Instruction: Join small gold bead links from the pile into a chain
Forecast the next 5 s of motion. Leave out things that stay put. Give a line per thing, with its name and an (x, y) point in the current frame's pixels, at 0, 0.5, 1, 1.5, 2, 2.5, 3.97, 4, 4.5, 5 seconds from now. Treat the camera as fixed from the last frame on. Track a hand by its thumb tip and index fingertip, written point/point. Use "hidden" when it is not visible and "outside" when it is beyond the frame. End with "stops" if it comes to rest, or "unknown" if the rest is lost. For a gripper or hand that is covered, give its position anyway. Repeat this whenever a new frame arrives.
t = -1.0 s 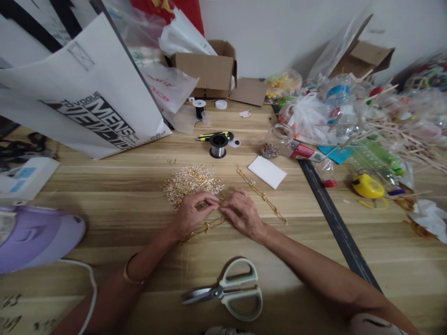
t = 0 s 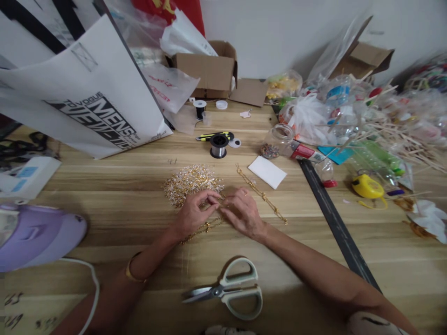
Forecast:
left hand: (219, 205)/(221, 199) (218, 203)/(221, 197) (219, 202)/(224, 200) (222, 204)/(222, 208) (221, 199)/(219, 200) (220, 204)/(219, 202) (196, 243)/(195, 248) (194, 244)/(193, 249) (189, 242)/(191, 243) unknown
right hand: (224, 210)/(223, 206) (224, 208)/(222, 203) (229, 199)/(228, 201) (230, 198)/(229, 200) (231, 199)/(229, 200) (228, 205)/(227, 206) stops

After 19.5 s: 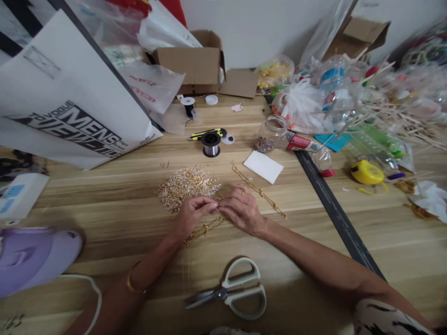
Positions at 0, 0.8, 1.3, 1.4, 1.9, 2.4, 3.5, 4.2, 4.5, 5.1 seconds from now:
small gold bead link strand: (219, 203) (216, 200) (218, 204) (219, 204) (222, 200) (225, 197) (227, 193) (224, 193) stops
left hand: (217, 205)/(217, 210) (215, 202)/(214, 207) (218, 205)/(217, 209) (218, 204)/(217, 209) (221, 205)/(225, 206) (224, 208)/(227, 209) (222, 221)/(223, 213) (217, 197)/(218, 199) (217, 196)/(216, 199) (219, 192)/(219, 194)
right hand: (222, 210)/(219, 208) (227, 210)/(224, 201) (222, 208)/(220, 208) (222, 207)/(220, 208) (237, 185)/(236, 186) (235, 188)/(235, 190) (235, 187)/(234, 190) (230, 192)/(230, 195) stops

